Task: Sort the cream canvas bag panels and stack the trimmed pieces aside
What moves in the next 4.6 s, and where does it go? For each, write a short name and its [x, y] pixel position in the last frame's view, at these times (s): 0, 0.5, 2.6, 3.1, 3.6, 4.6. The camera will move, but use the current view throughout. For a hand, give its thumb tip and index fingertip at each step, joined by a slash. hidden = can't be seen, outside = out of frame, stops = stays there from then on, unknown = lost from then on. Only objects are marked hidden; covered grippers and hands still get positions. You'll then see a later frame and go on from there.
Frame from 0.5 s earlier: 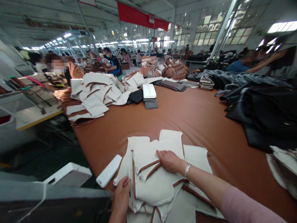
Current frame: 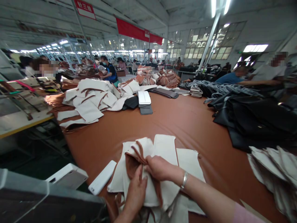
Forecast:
bundle of cream canvas panels with brown trim: [146, 173] [148, 177] [282, 188] outside outside [270, 169]
cream canvas panel with brown edge: [165, 149] [165, 149] [165, 149] [165, 149] [165, 149] [225, 172]
cream canvas panel with brown edge: [121, 168] [121, 168] [121, 168] [121, 168] [121, 168] [131, 166]
right hand: [149, 164]/[150, 161] [151, 164]/[149, 162] [228, 175]/[220, 168] unknown

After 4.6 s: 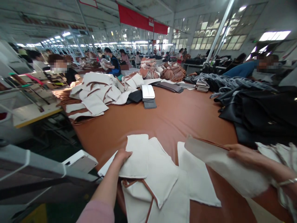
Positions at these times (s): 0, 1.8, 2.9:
cream canvas panel with brown edge: [226, 165] [150, 166] [170, 154]
cream canvas panel with brown edge: [135, 156] [134, 166] [152, 152]
left hand: [131, 152]/[127, 154] [129, 171]/[133, 175] [159, 189]/[150, 179]
right hand: [229, 152]/[224, 150] [145, 184]/[145, 174] [184, 160]/[183, 160]

